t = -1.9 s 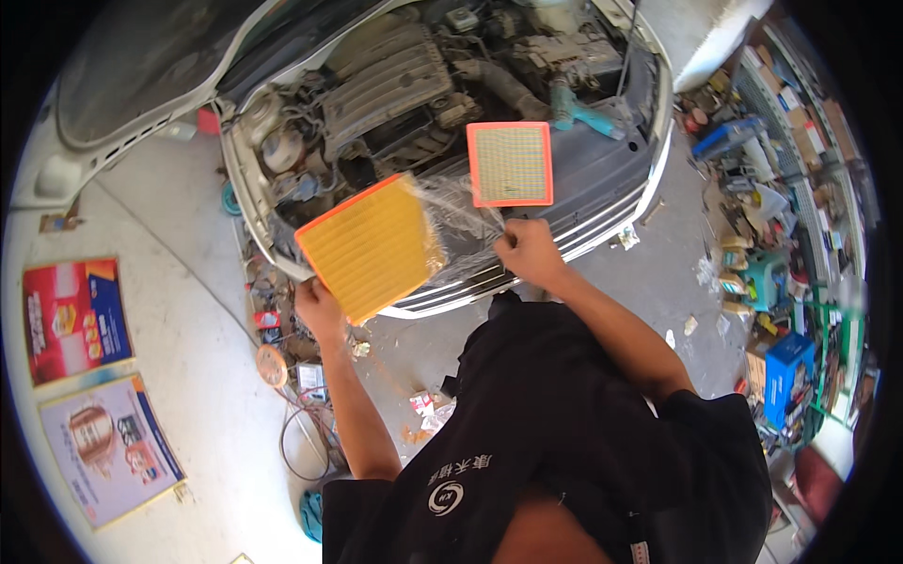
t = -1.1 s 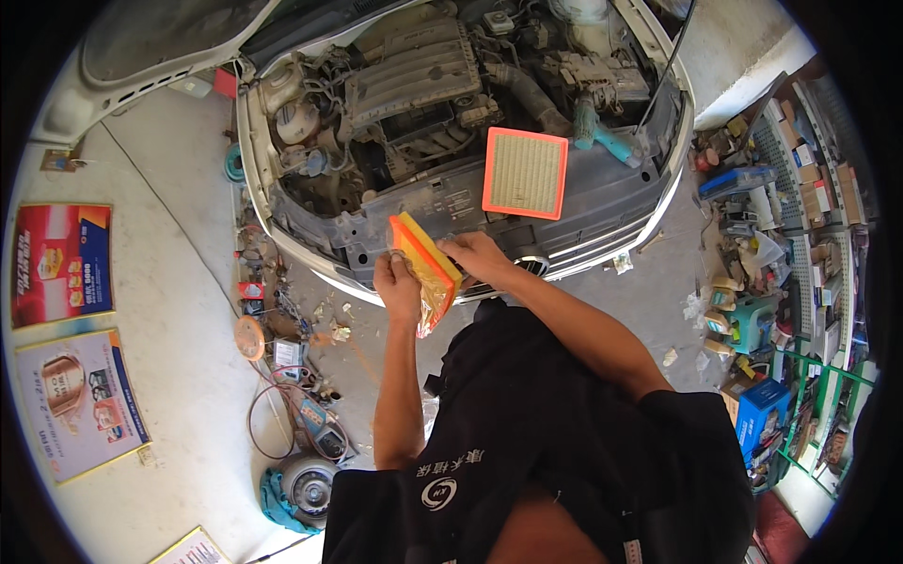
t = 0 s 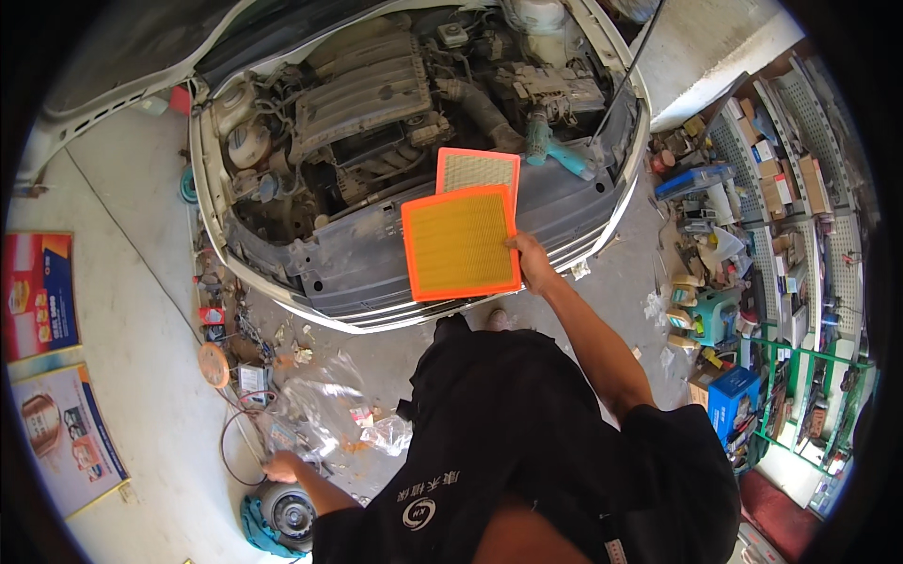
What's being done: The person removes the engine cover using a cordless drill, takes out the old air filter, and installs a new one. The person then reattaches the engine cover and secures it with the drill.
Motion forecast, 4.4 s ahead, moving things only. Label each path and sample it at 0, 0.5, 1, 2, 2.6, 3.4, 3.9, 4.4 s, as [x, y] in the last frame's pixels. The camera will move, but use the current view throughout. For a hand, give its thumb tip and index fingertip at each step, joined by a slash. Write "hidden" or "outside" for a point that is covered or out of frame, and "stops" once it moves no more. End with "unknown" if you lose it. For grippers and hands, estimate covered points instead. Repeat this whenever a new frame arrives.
yellow air filter with orange rim: [460, 244] [399, 298] [393, 231] [368, 129] stops
clear plastic wrapper: [310, 413] [388, 388] stops
gray ribbed plastic engine cover: [361, 87] [361, 87] [361, 87] [345, 57] stops
left hand: [273, 447]/[268, 456] [343, 330]/[351, 320] [335, 214]/[350, 214] [280, 78]/[300, 84] stops
right hand: [508, 242]/[496, 236] [444, 291]/[431, 282] [426, 235]/[427, 228] [376, 135]/[376, 137] [377, 138]/[379, 140] [389, 145]/[382, 157] [386, 147]/[381, 161] [388, 150]/[385, 167]

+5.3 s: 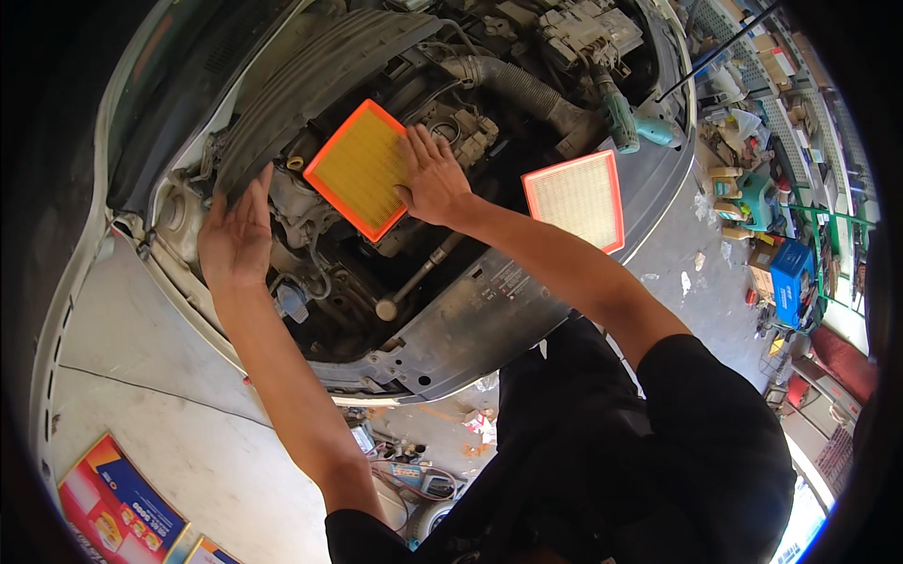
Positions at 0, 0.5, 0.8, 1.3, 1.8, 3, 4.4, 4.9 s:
yellow air filter with orange rim: [367, 169] [364, 172] [375, 171] [383, 164] [384, 163] [425, 189] hidden hidden
gray ribbed plastic engine cover: [317, 78] [310, 79] [323, 85] [323, 88] [322, 92] [377, 125] [396, 116] [398, 115]
left hand: [217, 193]/[242, 167] [209, 198]/[235, 171] [218, 189]/[249, 164] [227, 172]/[245, 148] [236, 187]/[253, 160] [343, 216]/[375, 217] [386, 210]/[417, 217] [382, 207]/[371, 233]
right hand: [397, 186]/[406, 135] [361, 182]/[368, 125] [349, 173]/[341, 126] [343, 207]/[316, 176] [357, 216]/[328, 185] [452, 66]/[474, 79] [471, 70]/[500, 73] [474, 62]/[504, 53]

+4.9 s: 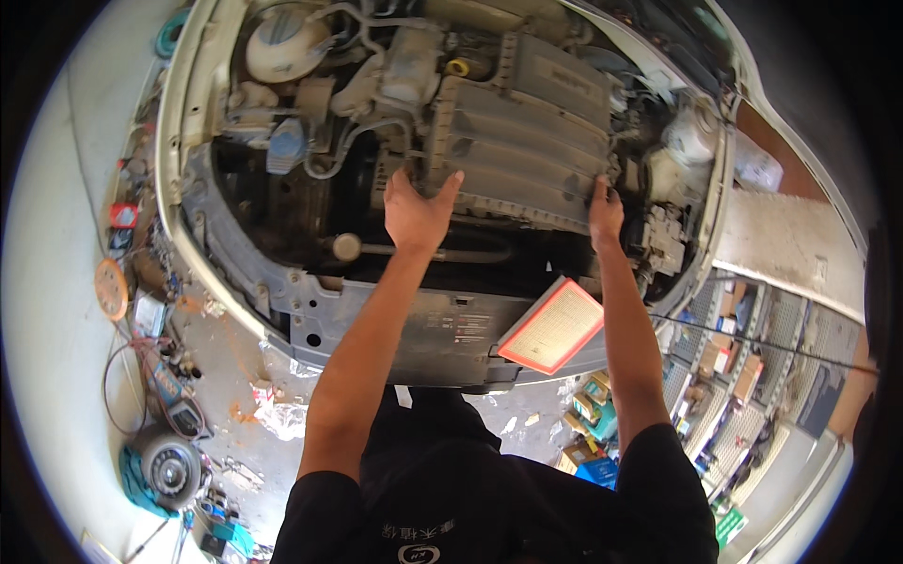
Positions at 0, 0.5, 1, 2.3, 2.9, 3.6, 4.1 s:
left hand: [458, 177]/[412, 178] [456, 176]/[420, 170] [457, 172]/[418, 171] [505, 157]/[503, 115] [497, 153]/[495, 107] [550, 130]/[534, 75] [548, 131]/[535, 75]
right hand: [599, 176]/[607, 189] [594, 172]/[600, 188] [593, 172]/[604, 186] [538, 151]/[575, 128] [525, 151]/[565, 123] [614, 333]/[640, 301] [626, 317]/[655, 295]

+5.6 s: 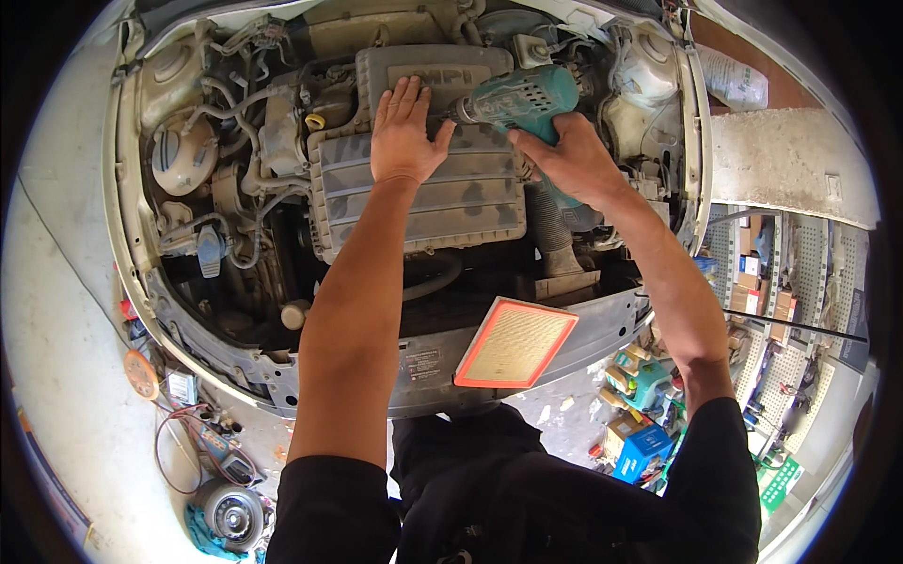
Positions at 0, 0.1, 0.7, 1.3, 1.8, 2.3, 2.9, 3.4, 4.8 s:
teal cordless drill: [529, 107] [526, 104] [498, 89] [504, 90] [605, 102] [594, 103] [589, 104] [573, 94] [608, 183]
right hand: [511, 137]/[529, 152] [510, 137]/[527, 149] [493, 121]/[503, 109] [499, 122]/[510, 108] [581, 128]/[590, 126] [572, 130]/[583, 133] [569, 130]/[577, 128] [564, 124]/[577, 121] [584, 210]/[584, 183]

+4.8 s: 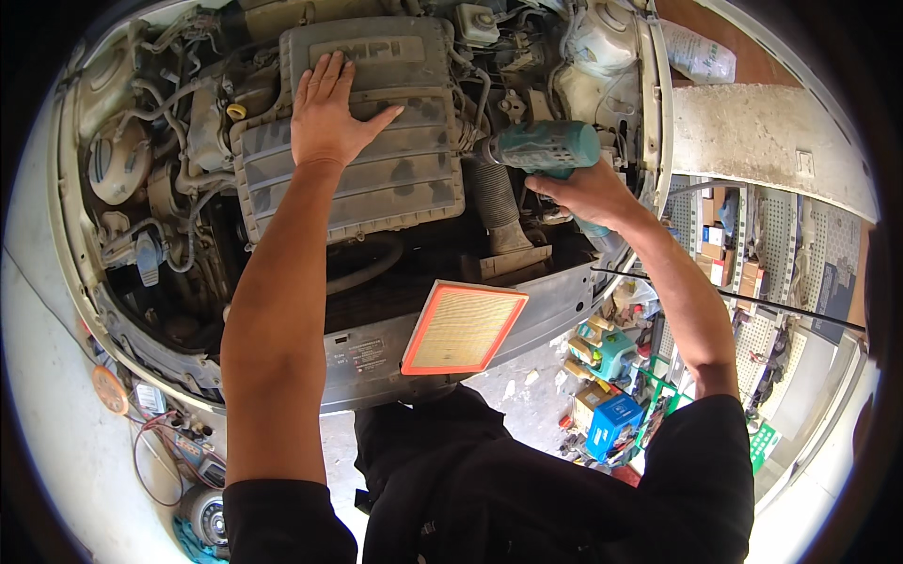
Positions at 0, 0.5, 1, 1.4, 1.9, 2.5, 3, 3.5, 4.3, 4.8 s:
teal cordless drill: [553, 152] [542, 152] [535, 147] [528, 151] [522, 171] [465, 255] [452, 257] [433, 256] [422, 257] [427, 251]
right hand: [528, 182]/[528, 154] [526, 182]/[525, 153] [525, 174]/[523, 148] [523, 176]/[522, 151] [537, 189]/[527, 166] [442, 287]/[443, 257] [430, 285]/[431, 258] [439, 276]/[450, 266] [440, 279]/[438, 260] [443, 276]/[440, 252]

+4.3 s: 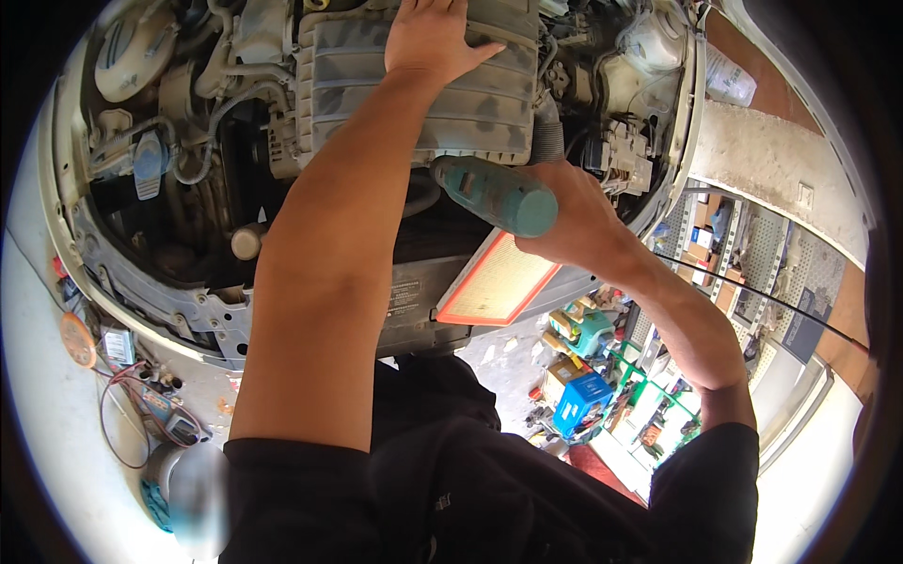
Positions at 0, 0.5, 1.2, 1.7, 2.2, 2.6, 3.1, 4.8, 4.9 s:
teal cordless drill: [502, 196] [507, 191] [505, 186] [584, 20] outside outside outside outside outside
left hand: [498, 45]/outside [500, 45]/outside [497, 43]/outside [493, 47]/[467, 1] [492, 44]/[467, 27] [489, 43]/[466, 31] [496, 47]/[465, 29] [495, 38]/[477, 5] [494, 40]/[477, 6]
right hand: [521, 221]/[517, 202] [522, 219]/[518, 195] [520, 217]/[513, 201] [539, 65]/[551, 48] [453, 14]/[468, 15] [456, 17]/[472, 22] [452, 18]/[468, 18] [358, 33]/[366, 9] [361, 35]/[369, 9]

